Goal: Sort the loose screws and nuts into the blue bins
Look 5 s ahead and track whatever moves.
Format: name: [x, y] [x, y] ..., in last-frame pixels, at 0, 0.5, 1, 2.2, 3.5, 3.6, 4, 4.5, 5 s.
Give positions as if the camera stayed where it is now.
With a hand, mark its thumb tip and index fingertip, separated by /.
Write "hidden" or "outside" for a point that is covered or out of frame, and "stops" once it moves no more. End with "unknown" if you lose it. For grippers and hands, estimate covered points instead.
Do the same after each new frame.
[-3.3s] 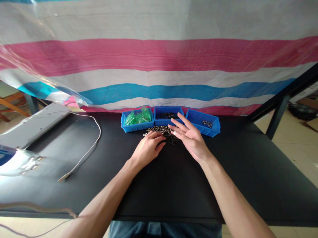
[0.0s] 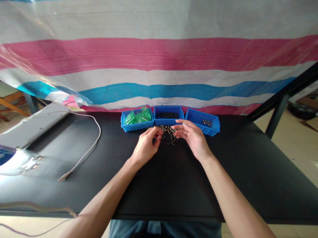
bunch of small black screws: [174, 134] [167, 136] [172, 131] [167, 134] [172, 132] [169, 134] [166, 136] [173, 132] [171, 134]
left hand: [160, 136]/[163, 135] [165, 139]/[158, 130] [164, 143]/[166, 137] [165, 136]/[157, 131] [161, 138]/[163, 139] [162, 137]/[163, 137] [163, 138]/[164, 136] [158, 140]/[161, 138] [161, 140]/[167, 137]
right hand: [183, 124]/[176, 121] [169, 138]/[168, 134] [177, 128]/[172, 123] [172, 135]/[168, 134] [174, 131]/[171, 130] [171, 135]/[168, 132] [169, 140]/[167, 136] [175, 130]/[172, 119] [175, 131]/[170, 123]

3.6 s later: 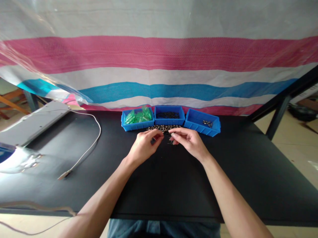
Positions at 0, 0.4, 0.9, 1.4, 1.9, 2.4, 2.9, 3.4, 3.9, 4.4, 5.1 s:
bunch of small black screws: [169, 134] [166, 136] [173, 132] [171, 134] [172, 132] [167, 135] [172, 132] [173, 132] [177, 131] [174, 133] [172, 130]
left hand: [162, 137]/[164, 137] [163, 138]/[164, 136] [158, 140]/[161, 138] [161, 139]/[167, 137] [160, 133]/[165, 133] [165, 133]/[161, 131] [164, 137]/[165, 134] [167, 142]/[171, 137] [170, 145]/[170, 143] [166, 138]/[165, 140] [169, 142]/[170, 138]
right hand: [171, 135]/[168, 132] [170, 140]/[167, 136] [175, 130]/[173, 119] [175, 131]/[171, 122] [176, 129]/[172, 125] [169, 137]/[168, 133] [175, 130]/[172, 130] [179, 128]/[176, 118] [184, 125]/[180, 117] [175, 133]/[173, 130] [175, 131]/[174, 121]

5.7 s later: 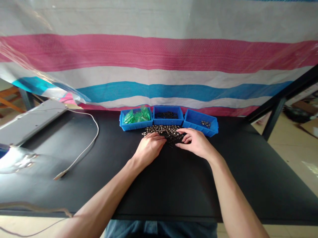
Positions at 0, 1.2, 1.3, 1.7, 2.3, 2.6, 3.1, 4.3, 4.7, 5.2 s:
left hand: [165, 142]/[167, 142] [166, 139]/[167, 137] [166, 138]/[165, 135] [165, 138]/[164, 135] [162, 142]/[165, 139] [160, 140]/[163, 141] [162, 136]/[164, 136] [162, 143]/[164, 143] [161, 143]/[167, 140] [161, 139]/[169, 138]
right hand: [176, 145]/[176, 131] [171, 136]/[171, 133] [169, 140]/[168, 135] [169, 138]/[168, 138] [174, 131]/[172, 122] [176, 130]/[173, 123] [175, 131]/[172, 126] [177, 128]/[182, 111] [177, 128]/[177, 119] [179, 127]/[177, 120]

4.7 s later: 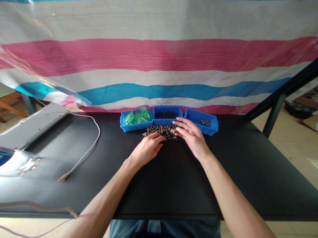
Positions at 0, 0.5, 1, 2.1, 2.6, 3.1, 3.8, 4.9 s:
bunch of small black screws: [174, 132] [175, 132] [167, 135] [176, 130] [165, 136] [168, 136] [171, 133] [166, 136]
left hand: [161, 143]/[167, 140] [161, 139]/[170, 137] [165, 133]/[163, 130] [159, 140]/[160, 143] [164, 136]/[162, 133] [163, 137]/[163, 136] [156, 137]/[163, 134] [164, 135]/[166, 134]
right hand: [177, 128]/[176, 118] [178, 127]/[176, 120] [168, 140]/[168, 133] [180, 126]/[180, 116] [168, 141]/[165, 136] [170, 136]/[168, 135] [174, 131]/[171, 123] [169, 140]/[167, 134]

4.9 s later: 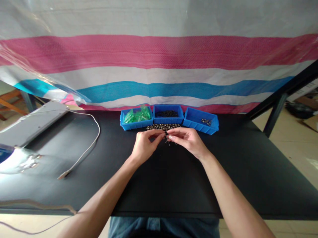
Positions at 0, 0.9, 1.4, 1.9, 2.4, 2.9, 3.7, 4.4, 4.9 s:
bunch of small black screws: [166, 134] [171, 131] [169, 131] [169, 133] [170, 132] [167, 134] [170, 130] [172, 132] [172, 131]
left hand: [164, 134]/[166, 133] [158, 135]/[158, 138] [162, 134]/[161, 131] [158, 134]/[163, 134] [159, 133]/[164, 130] [163, 132]/[160, 129] [163, 135]/[166, 135] [162, 138]/[164, 140] [162, 132]/[161, 133]
right hand: [169, 138]/[167, 133] [176, 127]/[174, 119] [172, 132]/[169, 127] [172, 133]/[169, 128] [173, 132]/[169, 128] [168, 139]/[167, 131] [173, 131]/[173, 116] [175, 129]/[173, 123] [173, 132]/[171, 128]

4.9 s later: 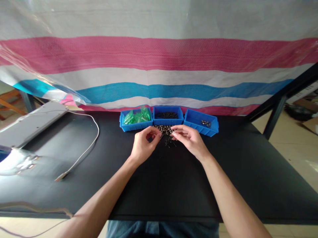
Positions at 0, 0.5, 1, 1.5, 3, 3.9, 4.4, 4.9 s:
bunch of small black screws: [172, 133] [165, 135] [167, 136] [170, 133] [166, 135] [173, 132] [171, 133] [173, 131]
left hand: [161, 133]/[161, 135] [164, 134]/[162, 135] [166, 137]/[165, 137] [158, 140]/[160, 140] [163, 135]/[163, 134] [161, 138]/[161, 140] [164, 136]/[165, 134] [164, 139]/[166, 136]
right hand: [173, 133]/[171, 129] [167, 137]/[166, 133] [171, 136]/[168, 133] [178, 128]/[175, 119] [169, 137]/[167, 132] [175, 129]/[173, 122] [172, 134]/[169, 130] [175, 130]/[172, 125]

